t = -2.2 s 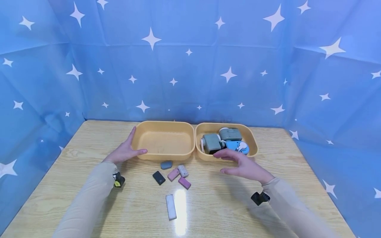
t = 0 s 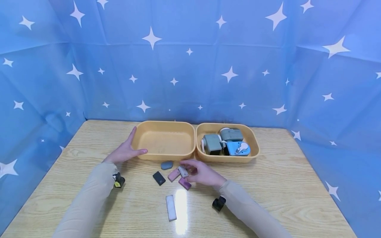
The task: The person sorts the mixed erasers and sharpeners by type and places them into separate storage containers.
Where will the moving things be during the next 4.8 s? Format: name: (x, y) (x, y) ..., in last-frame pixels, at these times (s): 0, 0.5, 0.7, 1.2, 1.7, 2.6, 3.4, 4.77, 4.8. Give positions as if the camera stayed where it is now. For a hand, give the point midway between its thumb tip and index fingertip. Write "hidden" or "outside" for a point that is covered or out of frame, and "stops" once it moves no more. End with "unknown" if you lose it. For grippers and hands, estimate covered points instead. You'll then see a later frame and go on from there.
small light gray eraser: (183, 172) (184, 172) (184, 172) (184, 174) (184, 175) (181, 173) (176, 168) (166, 155) (166, 154)
right hand: (186, 171) (186, 172) (185, 172) (185, 173) (185, 173) (183, 172) (177, 168) (166, 155) (166, 155)

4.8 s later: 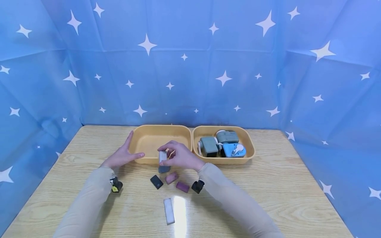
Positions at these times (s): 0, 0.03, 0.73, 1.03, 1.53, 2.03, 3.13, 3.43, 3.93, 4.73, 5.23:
small light gray eraser: (163, 157) (163, 157) (167, 147) (168, 144) (170, 141) (174, 155) stops
right hand: (163, 158) (163, 157) (168, 148) (169, 144) (170, 141) (173, 146) (174, 156) (175, 161) (175, 167) (175, 183) (175, 192)

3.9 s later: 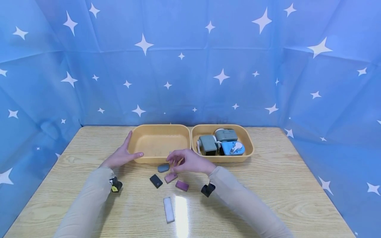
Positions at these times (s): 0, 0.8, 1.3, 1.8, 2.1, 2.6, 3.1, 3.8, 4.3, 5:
long white eraser: (168, 210) (168, 210) (168, 210) (168, 210) (168, 210) (168, 210) (169, 210) (170, 210) (172, 202) (172, 194)
right hand: (174, 166) (174, 182) (174, 191) (173, 198) (172, 202) (171, 207) (171, 211) (172, 213) (174, 203) (175, 194)

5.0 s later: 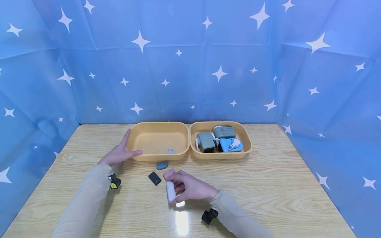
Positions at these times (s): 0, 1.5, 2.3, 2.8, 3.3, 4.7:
long white eraser: (171, 192) (169, 175) (174, 169) (176, 169) (175, 164) (169, 149)
right hand: (174, 191) (172, 175) (176, 169) (178, 168) (178, 163) (172, 149)

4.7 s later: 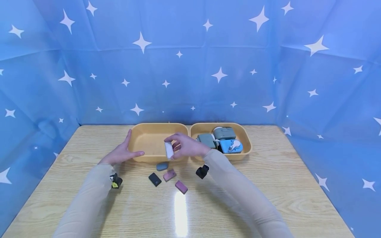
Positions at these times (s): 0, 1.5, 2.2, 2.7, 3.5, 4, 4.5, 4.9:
right hand: (172, 150) (170, 141) (172, 148) (173, 153) (171, 168) (178, 174) (182, 180) (185, 183)

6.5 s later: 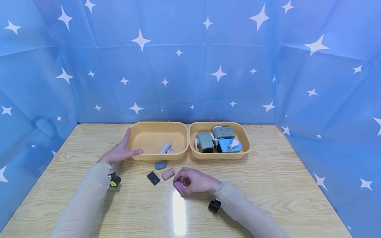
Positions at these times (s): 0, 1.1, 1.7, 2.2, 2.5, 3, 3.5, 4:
magenta eraser: (180, 188) (176, 181) (176, 178) (176, 171) (175, 171) (173, 168) (171, 164) (169, 159)
right hand: (182, 189) (180, 183) (179, 179) (178, 173) (178, 172) (176, 169) (173, 165) (172, 161)

